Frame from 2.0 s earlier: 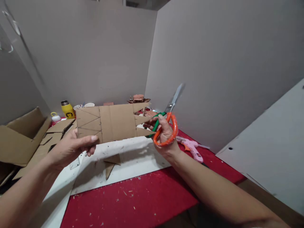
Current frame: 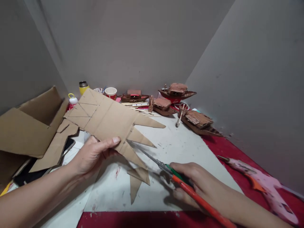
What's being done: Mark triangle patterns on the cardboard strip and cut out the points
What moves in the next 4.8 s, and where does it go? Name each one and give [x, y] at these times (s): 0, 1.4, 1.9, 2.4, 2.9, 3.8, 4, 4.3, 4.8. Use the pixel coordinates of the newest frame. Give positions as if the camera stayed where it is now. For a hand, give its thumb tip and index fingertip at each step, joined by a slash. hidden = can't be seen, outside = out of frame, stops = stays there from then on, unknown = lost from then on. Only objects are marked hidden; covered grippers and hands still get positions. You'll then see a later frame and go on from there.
cardboard strip with pointed tips: [112, 123] [117, 130] [118, 130] [119, 131] [119, 132] [146, 175] [146, 182] [153, 141] [140, 159]
orange and green scissors: [171, 173] [174, 178] [174, 178] [173, 174] [176, 167] [193, 144] [183, 153] [217, 128] [222, 125]
left hand: [122, 138]/[120, 140] [126, 145]/[128, 140] [127, 146]/[129, 142] [126, 147]/[128, 142] [128, 151]/[130, 143] [150, 211]/[162, 181] [152, 224]/[163, 186] [136, 173]/[138, 173] [110, 158]/[109, 159]
right hand: [171, 189]/[183, 189] [172, 200]/[190, 198] [170, 197]/[185, 196] [170, 188]/[187, 189] [174, 170]/[191, 175] [187, 160]/[175, 157] [165, 175]/[163, 165] [180, 144]/[182, 144] [200, 148]/[212, 145]

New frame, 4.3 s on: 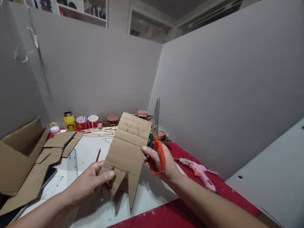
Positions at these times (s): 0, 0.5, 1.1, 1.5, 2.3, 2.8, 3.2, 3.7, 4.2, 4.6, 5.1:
cardboard strip with pointed tips: [127, 149] [120, 162] [105, 127] [116, 85] [118, 97] [122, 106] [123, 107] [124, 109] stops
orange and green scissors: [155, 136] [157, 134] [148, 141] [165, 150] [148, 166] [147, 162] stops
left hand: [118, 171]/[120, 177] [100, 165]/[98, 168] [128, 153]/[130, 160] [140, 125]/[134, 136] [132, 125]/[130, 130] [137, 131]/[135, 134] [138, 132]/[136, 132] stops
right hand: [141, 148]/[145, 150] [150, 148]/[158, 147] [132, 153]/[130, 151] [159, 156]/[151, 158] [149, 174]/[139, 173] [148, 168]/[141, 172] [148, 168]/[140, 171] [147, 171]/[137, 171] [145, 170]/[137, 171] [149, 168]/[141, 173] [149, 168]/[140, 172]

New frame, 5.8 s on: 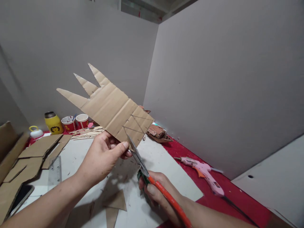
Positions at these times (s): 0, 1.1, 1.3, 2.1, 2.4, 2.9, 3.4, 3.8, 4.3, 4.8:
cardboard strip with pointed tips: [112, 110] [114, 109] [114, 108] [111, 110] [113, 110] [115, 113] [114, 113] [102, 104] [96, 98] [105, 103]
orange and green scissors: [146, 175] [147, 174] [148, 175] [148, 174] [151, 175] [150, 176] [150, 176] [150, 177] [157, 174] [153, 175]
left hand: [130, 142]/[130, 140] [129, 139]/[129, 149] [129, 138]/[130, 148] [130, 137]/[129, 160] [132, 137]/[131, 160] [134, 140]/[137, 164] [135, 139]/[136, 163] [122, 128]/[117, 143] [106, 129]/[94, 146] [109, 132]/[94, 144]
right hand: [148, 187]/[147, 192] [148, 185]/[146, 192] [149, 188]/[151, 194] [150, 189]/[152, 193] [152, 189]/[156, 197] [149, 189]/[151, 193] [150, 192]/[155, 196] [155, 195]/[149, 193] [163, 192]/[155, 188] [161, 192]/[155, 191]

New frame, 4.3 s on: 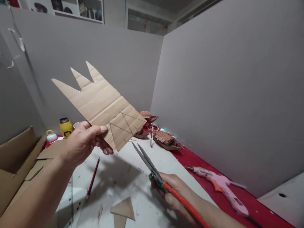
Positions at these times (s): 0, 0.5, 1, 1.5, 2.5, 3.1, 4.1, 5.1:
cardboard strip with pointed tips: [99, 103] [108, 107] [111, 108] [111, 108] [115, 111] [115, 110] [118, 110] [122, 114]
orange and green scissors: [160, 180] [155, 180] [153, 181] [155, 180] [152, 177] [154, 178] stops
left hand: [108, 130]/[96, 145] [111, 133]/[97, 144] [112, 134]/[106, 138] [125, 147]/[115, 152] [126, 146]/[123, 148] [125, 146]/[122, 148] [125, 147]/[122, 147] [128, 145]/[123, 152]
right hand: [164, 198]/[159, 195] [161, 196]/[158, 198] [158, 197]/[157, 202] [162, 197]/[147, 197] [156, 196]/[154, 196] [158, 195]/[161, 197] [153, 197]/[167, 195] [153, 197]/[165, 198]

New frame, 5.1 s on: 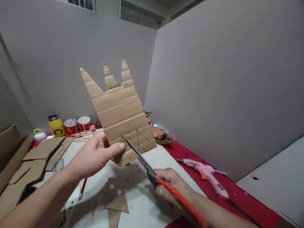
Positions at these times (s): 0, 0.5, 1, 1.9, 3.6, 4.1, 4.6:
cardboard strip with pointed tips: [121, 113] [116, 116] [120, 117] [121, 117] [126, 125] [101, 101] [87, 97]
orange and green scissors: [153, 175] [153, 177] [156, 177] [156, 179] [160, 187] [158, 178] [161, 172]
left hand: [129, 145]/[123, 152] [122, 136]/[106, 148] [122, 136]/[116, 146] [123, 138]/[113, 151] [118, 149]/[115, 156] [107, 124]/[106, 127] [101, 119]/[102, 118]
right hand: [154, 194]/[163, 192] [154, 200]/[165, 194] [159, 193]/[168, 197] [166, 193]/[168, 203] [167, 201]/[179, 220] [162, 195]/[156, 193] [164, 185]/[158, 191]

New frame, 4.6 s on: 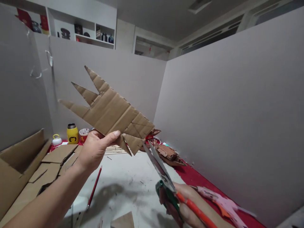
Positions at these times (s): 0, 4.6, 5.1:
cardboard strip with pointed tips: [112, 113] [142, 153] [142, 153]
orange and green scissors: [172, 189] [158, 202] hidden
left hand: [121, 131]/[121, 131] [126, 163]/[127, 168] [129, 165]/[129, 170]
right hand: [175, 201]/[168, 211] [162, 209]/outside unknown

